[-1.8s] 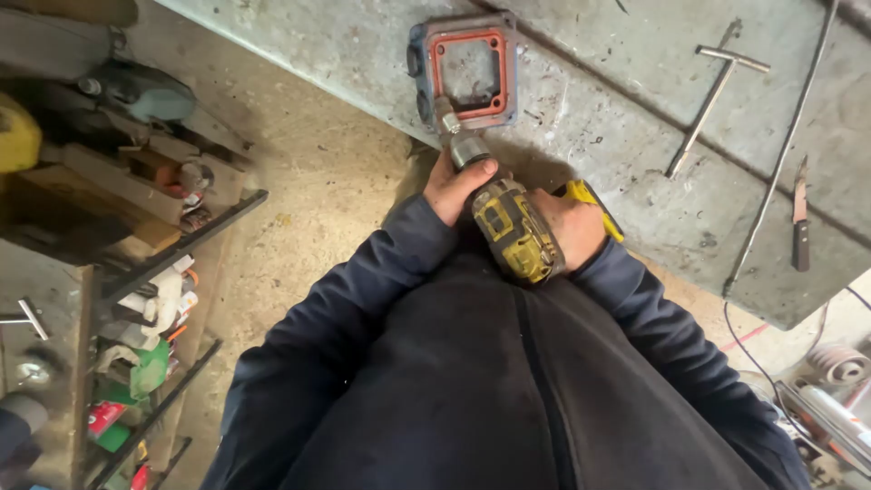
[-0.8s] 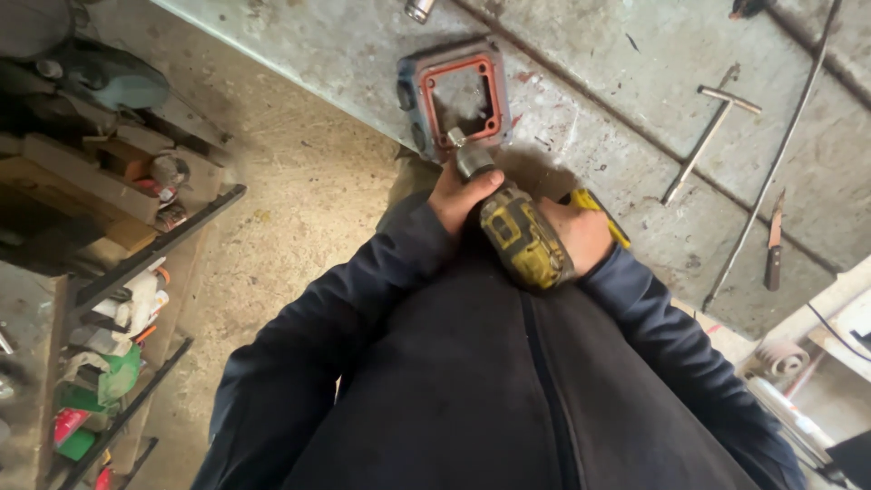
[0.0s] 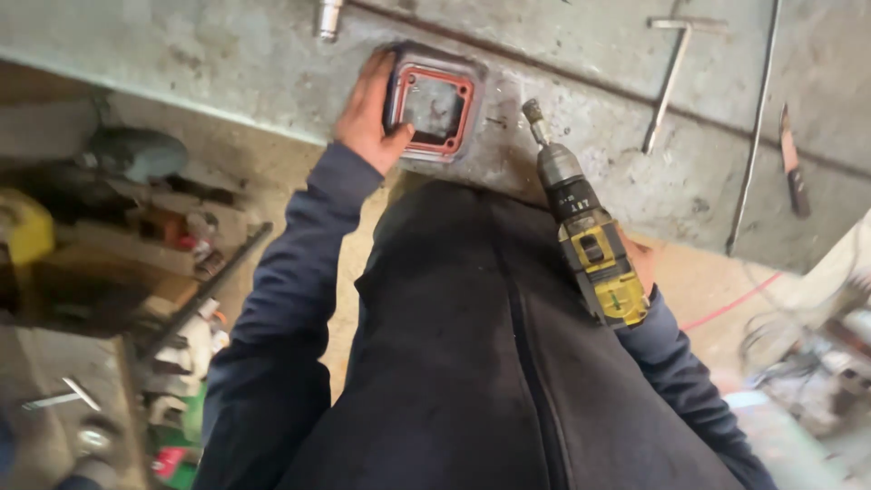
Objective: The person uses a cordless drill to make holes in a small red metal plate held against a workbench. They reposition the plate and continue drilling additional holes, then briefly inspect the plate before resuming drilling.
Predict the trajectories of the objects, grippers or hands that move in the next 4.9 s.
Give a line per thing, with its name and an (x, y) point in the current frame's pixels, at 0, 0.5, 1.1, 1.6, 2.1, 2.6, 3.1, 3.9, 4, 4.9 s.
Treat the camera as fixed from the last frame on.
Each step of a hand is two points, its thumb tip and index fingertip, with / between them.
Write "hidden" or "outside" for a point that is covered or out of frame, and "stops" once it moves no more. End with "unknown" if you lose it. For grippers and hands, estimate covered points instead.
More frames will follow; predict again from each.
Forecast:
yellow and black cordless drill: (591, 238) (586, 247) (580, 234) (566, 227) (563, 229) (563, 240) (541, 245) (531, 244) (534, 251) (536, 254)
square red and blue metal housing: (433, 105) (501, 85) (410, 65) (470, 198) (471, 185) (533, 131) (551, 177) (636, 151) (629, 151) (544, 160)
left hand: (407, 119)/(378, 46) (424, 66)/(494, 56) (360, 51)/outside (434, 165)/(454, 112) (410, 113)/(455, 96) (479, 85)/(490, 58) (488, 149)/(480, 103) (554, 138)/(564, 104) (549, 130)/(555, 99) (491, 115)/(502, 82)
right hand: (600, 236)/(589, 225) (571, 259)/(588, 241) (565, 257)/(583, 229) (554, 253)/(569, 227) (549, 254)/(567, 227) (551, 266)/(571, 240) (542, 272)/(558, 236) (524, 266)/(542, 252) (523, 275)/(543, 256) (533, 282)/(549, 259)

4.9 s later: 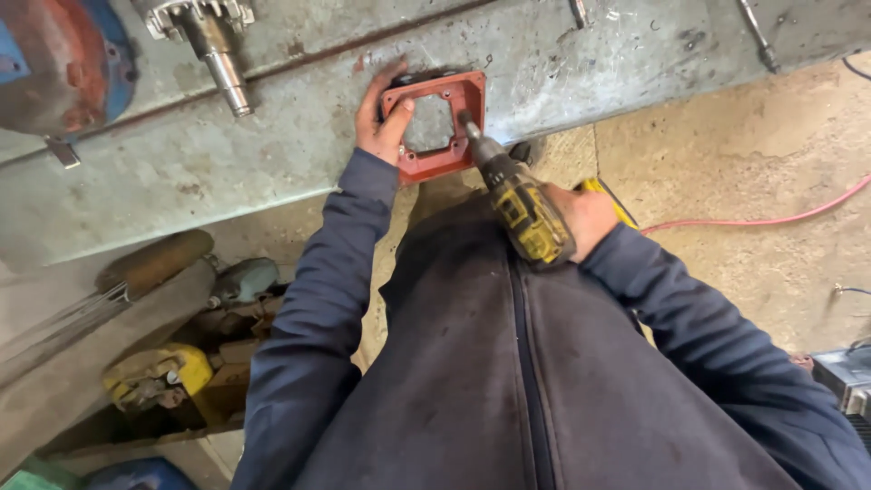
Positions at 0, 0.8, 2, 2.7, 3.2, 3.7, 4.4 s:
yellow and black cordless drill: (521, 201) (489, 182) (474, 197) (475, 199) (489, 203) (488, 201) (488, 216)
left hand: (407, 101)/(400, 66) (406, 96)/(399, 66) (415, 99)/(418, 76) (404, 109)/(400, 76) (406, 110)/(405, 81) stops
right hand: (530, 230)/(538, 199) (497, 210)/(511, 186) (489, 215)/(498, 195) (495, 214)/(505, 195) (504, 218)/(517, 200) (502, 217)/(513, 197) (506, 230)/(514, 214)

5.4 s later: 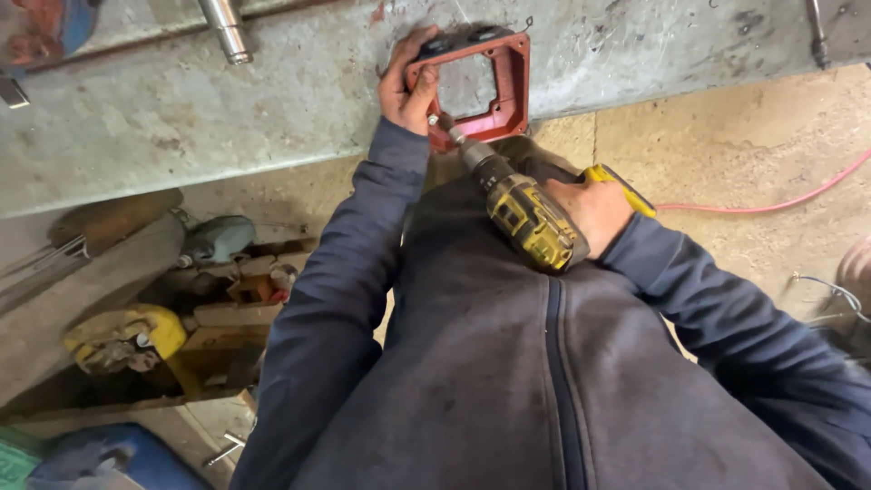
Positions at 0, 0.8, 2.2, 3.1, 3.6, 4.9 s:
yellow and black cordless drill: (523, 208) (519, 211) (545, 204) (546, 200) (547, 196) (555, 170)
square red and blue metal housing: (468, 87) (468, 82) (460, 76) (461, 77) (464, 72) (463, 67)
left hand: (432, 75)/(429, 35) (431, 69)/(427, 31) (423, 64)/(421, 22) (424, 60)/(417, 17) (425, 55)/(421, 17) (430, 47)/(423, 15)
right hand: (543, 226)/(552, 210) (539, 227)/(552, 212) (555, 227)/(575, 210) (551, 224)/(569, 205) (558, 225)/(578, 208) (547, 196)/(576, 182)

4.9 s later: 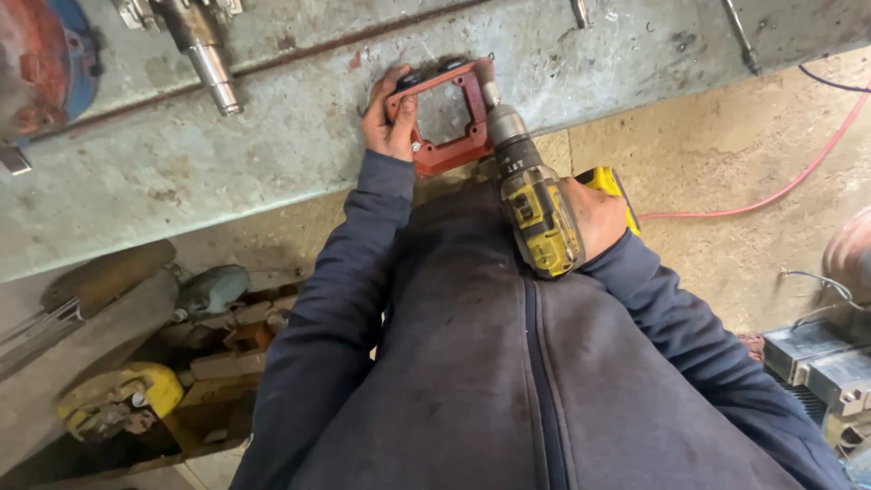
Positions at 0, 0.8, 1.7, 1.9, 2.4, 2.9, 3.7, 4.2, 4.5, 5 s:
right hand: (528, 225)/(553, 210) (523, 224)/(539, 196) (535, 217)/(555, 206) (534, 217)/(556, 203) (534, 219)/(554, 196) (534, 214)/(548, 194) (532, 220)/(549, 201) (534, 218)/(550, 196) (535, 215)/(556, 194) (533, 214)/(558, 195)

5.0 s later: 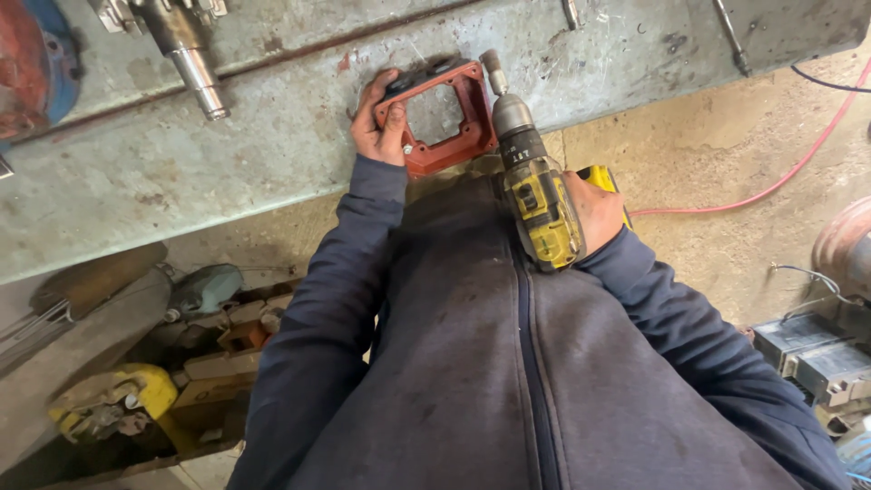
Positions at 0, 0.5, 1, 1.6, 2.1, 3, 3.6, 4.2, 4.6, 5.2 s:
yellow and black cordless drill: (538, 193) (535, 197) (531, 198) (575, 211) (613, 204) (528, 185) (532, 186) (540, 189) (534, 180) (542, 178)
square red and blue metal housing: (435, 116) (435, 114) (435, 111) (425, 86) (464, 105) stops
left hand: (401, 104)/(393, 75) (401, 104)/(393, 73) (402, 102)/(392, 71) (377, 98)/(356, 75) (431, 175)/(383, 132) (525, 190)/(537, 135) (532, 190)/(541, 137) (551, 204)/(561, 139) (547, 197)/(543, 136) (554, 191)/(549, 134)
right hand: (528, 215)/(553, 195) (530, 214)/(547, 194) (525, 214)/(546, 197) (559, 224)/(568, 206) (574, 234)/(602, 172) (514, 213)/(527, 183) (521, 210)/(526, 187) (531, 203)/(530, 179) stops

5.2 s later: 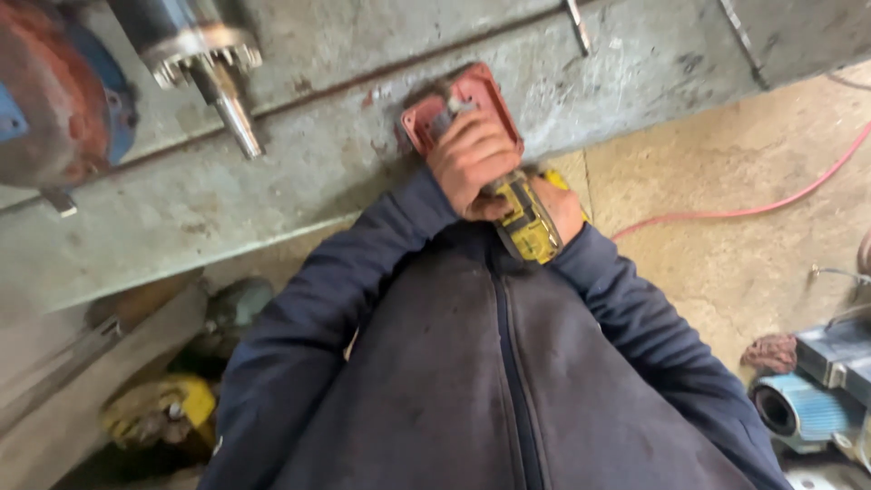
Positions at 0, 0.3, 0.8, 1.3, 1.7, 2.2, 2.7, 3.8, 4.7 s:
yellow and black cordless drill: (512, 199) (503, 207) (499, 206) (495, 203) (495, 199) (495, 199) (499, 192) (527, 193) (476, 196)
square red and blue metal housing: (460, 118) (460, 118) (460, 118) (460, 118) (460, 118) (460, 118) (460, 118) (427, 132) (429, 121)
left hand: (513, 214)/(512, 159) (505, 215)/(500, 159) (497, 221)/(497, 163) (490, 211)/(490, 159) (490, 207)/(490, 156) (489, 205)/(491, 157) (486, 198)/(492, 156) (459, 169)/(453, 161) (488, 218)/(492, 168)
right hand: (504, 218)/(512, 201) (496, 226)/(505, 207) (503, 223)/(517, 206) (505, 218)/(520, 201) (502, 214)/(520, 197) (498, 216)/(513, 197) (500, 216)/(514, 195) (518, 226)/(526, 187) (494, 210)/(501, 180)

